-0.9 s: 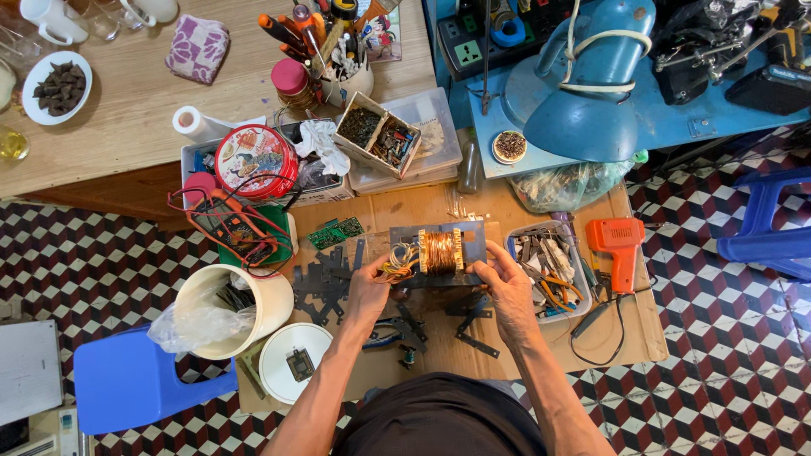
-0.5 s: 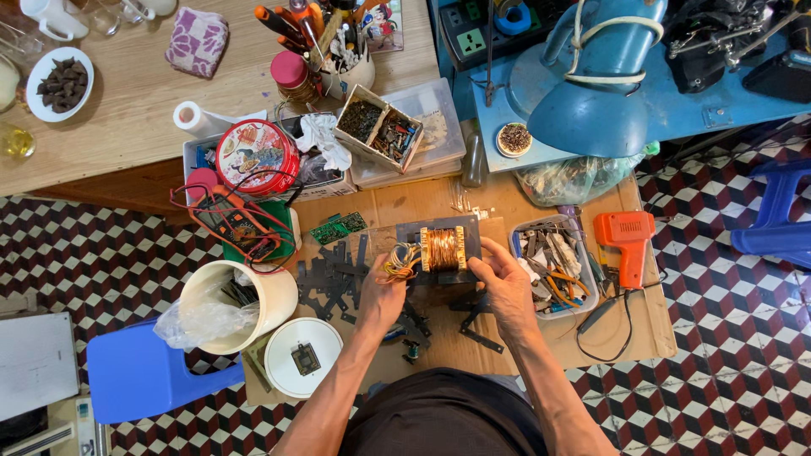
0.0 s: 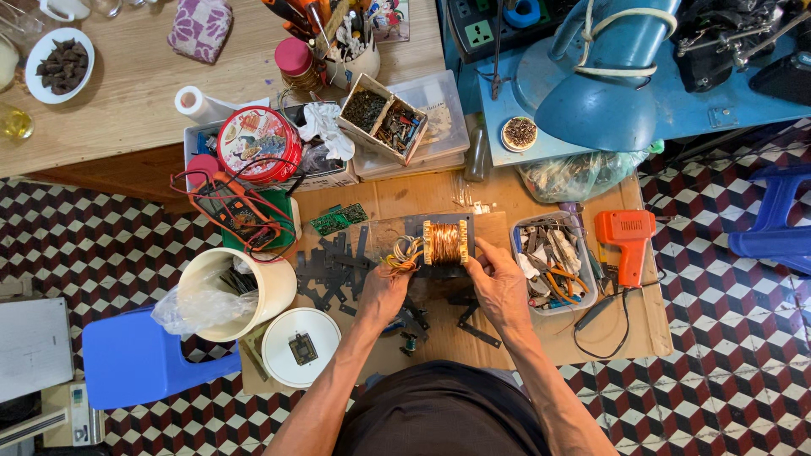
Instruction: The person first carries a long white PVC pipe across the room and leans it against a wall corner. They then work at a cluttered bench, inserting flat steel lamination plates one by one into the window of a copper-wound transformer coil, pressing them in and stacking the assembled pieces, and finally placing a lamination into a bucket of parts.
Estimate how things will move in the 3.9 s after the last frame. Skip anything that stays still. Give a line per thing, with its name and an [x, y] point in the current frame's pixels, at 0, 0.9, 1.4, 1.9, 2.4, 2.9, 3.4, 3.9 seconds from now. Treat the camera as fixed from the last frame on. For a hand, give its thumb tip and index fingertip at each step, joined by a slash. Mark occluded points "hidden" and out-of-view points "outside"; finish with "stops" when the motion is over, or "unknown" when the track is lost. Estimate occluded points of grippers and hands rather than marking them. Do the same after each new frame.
copper-wound transformer: [442, 243] [431, 231] stops
flat dark steel lamination strip: [479, 334] [479, 334] [475, 326] [476, 302] [461, 302] [446, 285] stops
left hand: [413, 269]/[412, 267] [372, 274]/[365, 248] [363, 356]/[362, 349] [411, 339]/[405, 310] [414, 353]/[410, 336] [340, 323]/[334, 313] [225, 318]/[216, 300] [208, 305]/[192, 284]
right hand: [468, 261]/[472, 237] [532, 263]/[531, 238] [485, 341]/[486, 331] [423, 326]/[436, 311] [464, 318]/[470, 319] [440, 306]/[444, 283] [334, 269]/[335, 252] [343, 260]/[350, 253]

